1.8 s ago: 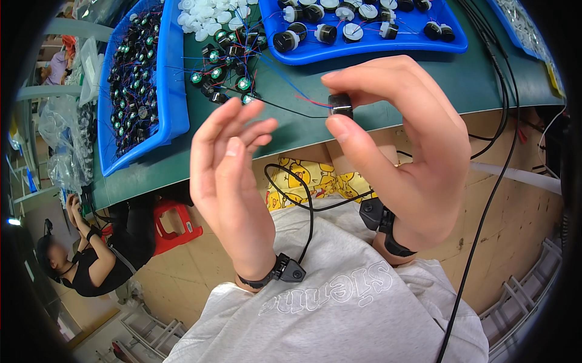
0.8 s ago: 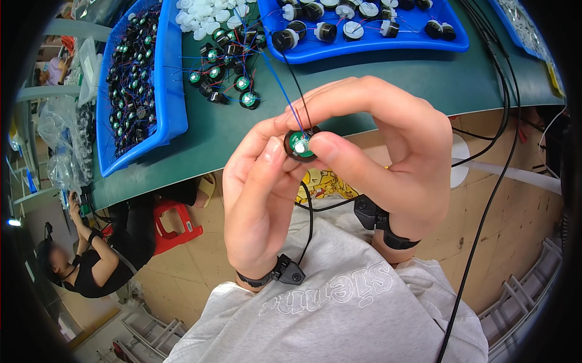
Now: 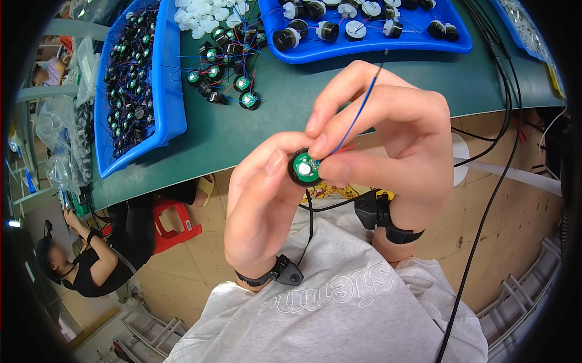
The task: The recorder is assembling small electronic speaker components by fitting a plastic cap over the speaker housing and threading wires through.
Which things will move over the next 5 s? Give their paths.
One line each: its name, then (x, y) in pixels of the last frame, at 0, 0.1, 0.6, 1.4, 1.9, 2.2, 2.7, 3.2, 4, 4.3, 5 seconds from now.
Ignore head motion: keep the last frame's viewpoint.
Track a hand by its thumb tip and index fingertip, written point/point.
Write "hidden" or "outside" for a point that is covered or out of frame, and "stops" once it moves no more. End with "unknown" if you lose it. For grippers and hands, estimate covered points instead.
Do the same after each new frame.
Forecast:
black round speaker with green board and wires: (305, 168) (305, 167) (311, 174) (314, 165) (327, 167) (330, 167) (333, 159) (326, 139) (335, 95) (333, 109) (342, 107)
left hand: (260, 162)/(318, 132) (259, 160)/(323, 138) (267, 160)/(333, 151) (295, 156)/(319, 147) (315, 164)/(327, 148) (321, 166)/(330, 149) (327, 162)/(328, 141) (320, 153)/(315, 117) (259, 131)/(266, 109) (230, 127)/(233, 99) (231, 22)/(226, 11)
right hand: (330, 175)/(329, 148) (328, 174)/(331, 150) (328, 173)/(336, 143) (335, 141)/(349, 119) (340, 132)/(357, 123) (345, 129)/(360, 122) (348, 128)/(361, 124) (349, 121)/(360, 119) (360, 90)/(373, 95) (356, 87)/(370, 91) (368, 85)/(386, 91)

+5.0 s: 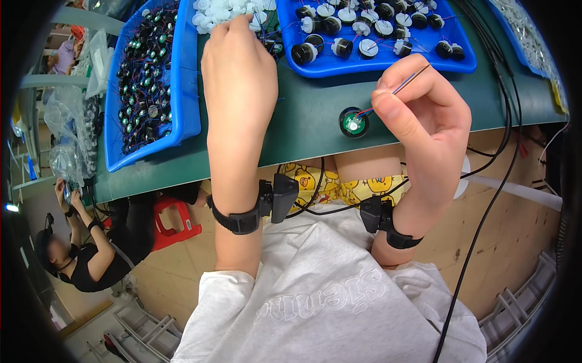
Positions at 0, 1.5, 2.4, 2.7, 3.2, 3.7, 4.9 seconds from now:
black round speaker with green board and wires: (354, 123) (355, 124) (351, 126) (350, 133) (362, 168) (349, 268) hidden
translucent white plastic cap: hidden hidden hidden hidden hidden (310, 97) (307, 149)
left hand: (251, 31)/(246, 19) (277, 13)/(244, 18) outside outside outside (291, 125)/(277, 55) (298, 217)/(280, 119)
right hand: (378, 104)/(394, 110) (379, 102)/(392, 106) (370, 104)/(385, 105) (368, 108)/(382, 111) (385, 113)/(399, 126) (335, 245)/(379, 231) unknown

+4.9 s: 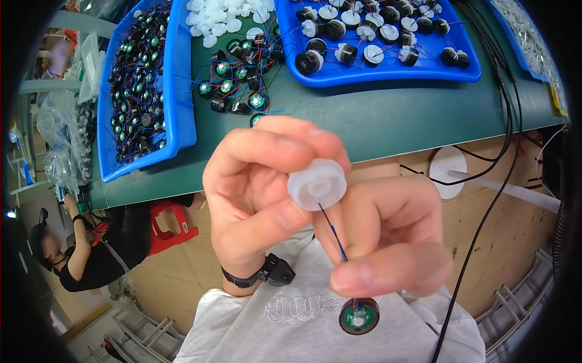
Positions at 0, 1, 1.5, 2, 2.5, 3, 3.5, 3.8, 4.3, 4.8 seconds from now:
translucent white plastic cap: (317, 184) (314, 175) (306, 174) (306, 171) (303, 170) (298, 168) (292, 166) (295, 163) (308, 170) (301, 176)
left hand: (306, 250)/(290, 157) (299, 216)/(267, 153) (290, 217)/(260, 150) (293, 213)/(260, 145) (287, 214)/(257, 141) (283, 216)/(254, 142) (278, 215)/(247, 143) (282, 211)/(256, 141) (292, 212)/(264, 150) (288, 220)/(251, 156)

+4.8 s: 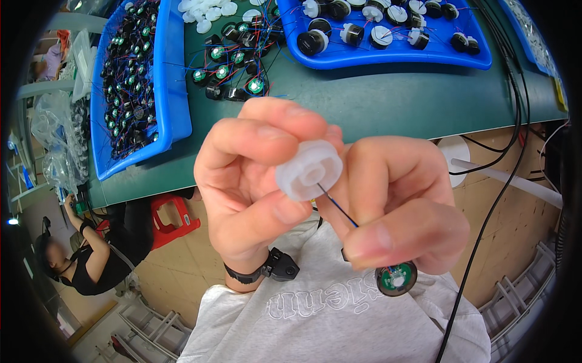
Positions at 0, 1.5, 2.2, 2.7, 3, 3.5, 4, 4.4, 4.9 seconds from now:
black round speaker with green board and wires: hidden (396, 278) (367, 267) (360, 275) (363, 270) (368, 263) (400, 190) (397, 193) (396, 205)
translucent white plastic cap: (309, 171) (290, 196) (257, 168) (267, 169) (271, 174) (280, 177) (276, 163) (281, 174) (272, 172)
left hand: (294, 222)/(248, 148) (283, 253)/(214, 192) (252, 238)/(183, 153) (271, 216)/(220, 159) (273, 215)/(220, 165) (280, 237)/(220, 176) (285, 220)/(224, 147) (293, 226)/(228, 162) (291, 250)/(214, 147)

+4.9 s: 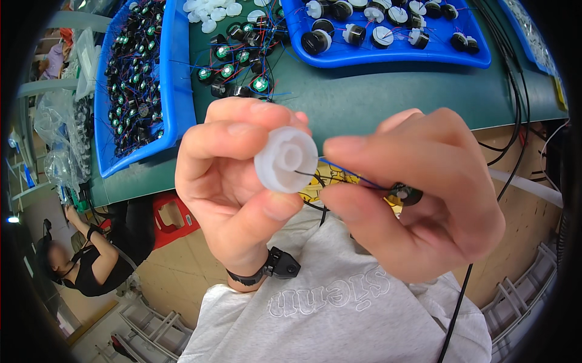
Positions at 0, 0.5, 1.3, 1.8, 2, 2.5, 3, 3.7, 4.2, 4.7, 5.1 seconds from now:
black round speaker with green board and wires: (405, 193) (405, 217) (418, 225) (419, 215) (421, 212) (418, 216) (415, 221) (406, 222) (413, 212) (418, 205) (404, 208)
translucent white plastic cap: (286, 160) (288, 162) (300, 179) (309, 188) (313, 188) (299, 178) (304, 173) (313, 173) (317, 174) (298, 173) (324, 183)
left hand: (303, 240)/(230, 133) (300, 243)/(240, 132) (312, 251)/(240, 157) (338, 241)/(265, 192) (343, 237)/(273, 191) (326, 243)/(254, 164) (315, 239)/(250, 162) (317, 212)/(275, 162) (326, 209)/(291, 159) (304, 230)/(261, 156) (328, 217)/(298, 162)
right hand: (325, 184)/(360, 151) (324, 193)/(366, 164) (345, 209)/(363, 203) (356, 200)/(372, 195) (358, 197)/(379, 191) (343, 207)/(343, 193) (359, 189)/(360, 177) (354, 188)/(355, 175) (349, 181)/(352, 162) (370, 185)/(371, 176) (361, 182)/(355, 174)

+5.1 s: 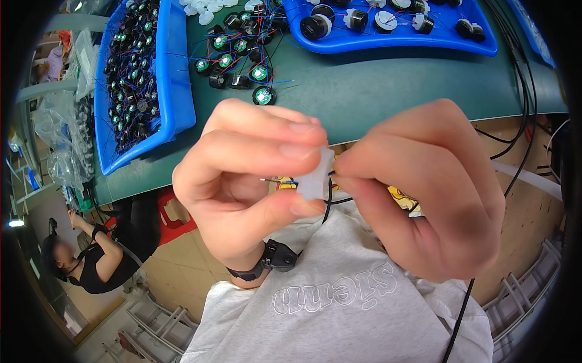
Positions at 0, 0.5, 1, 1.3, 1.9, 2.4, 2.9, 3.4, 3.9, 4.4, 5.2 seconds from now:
black round speaker with green board and wires: (405, 200) (411, 187) (413, 206) hidden hidden hidden hidden hidden hidden (366, 191) (396, 196)
translucent white plastic cap: (315, 173) (280, 149) (291, 150) (299, 154) (298, 161) (297, 167) (292, 163) (291, 171) (294, 166) (268, 146) (298, 158)
left hand: (322, 210)/(286, 151) (289, 203)/(236, 126) (301, 196)/(246, 134) (309, 196)/(260, 136) (306, 193)/(263, 140) (312, 201)/(269, 152) (305, 196)/(260, 153) (304, 202)/(259, 160) (307, 200)/(263, 154) (282, 196)/(218, 132) (309, 194)/(264, 148)
right hand: (358, 172)/(348, 163) (372, 164)/(366, 145) (377, 172)/(362, 161) (369, 171)/(340, 165) (366, 179)/(345, 180) (361, 185)/(335, 183) (357, 206)/(331, 197) (350, 188)/(323, 182) (349, 180)/(326, 175) (350, 180)/(337, 143) (376, 289)/(361, 161)

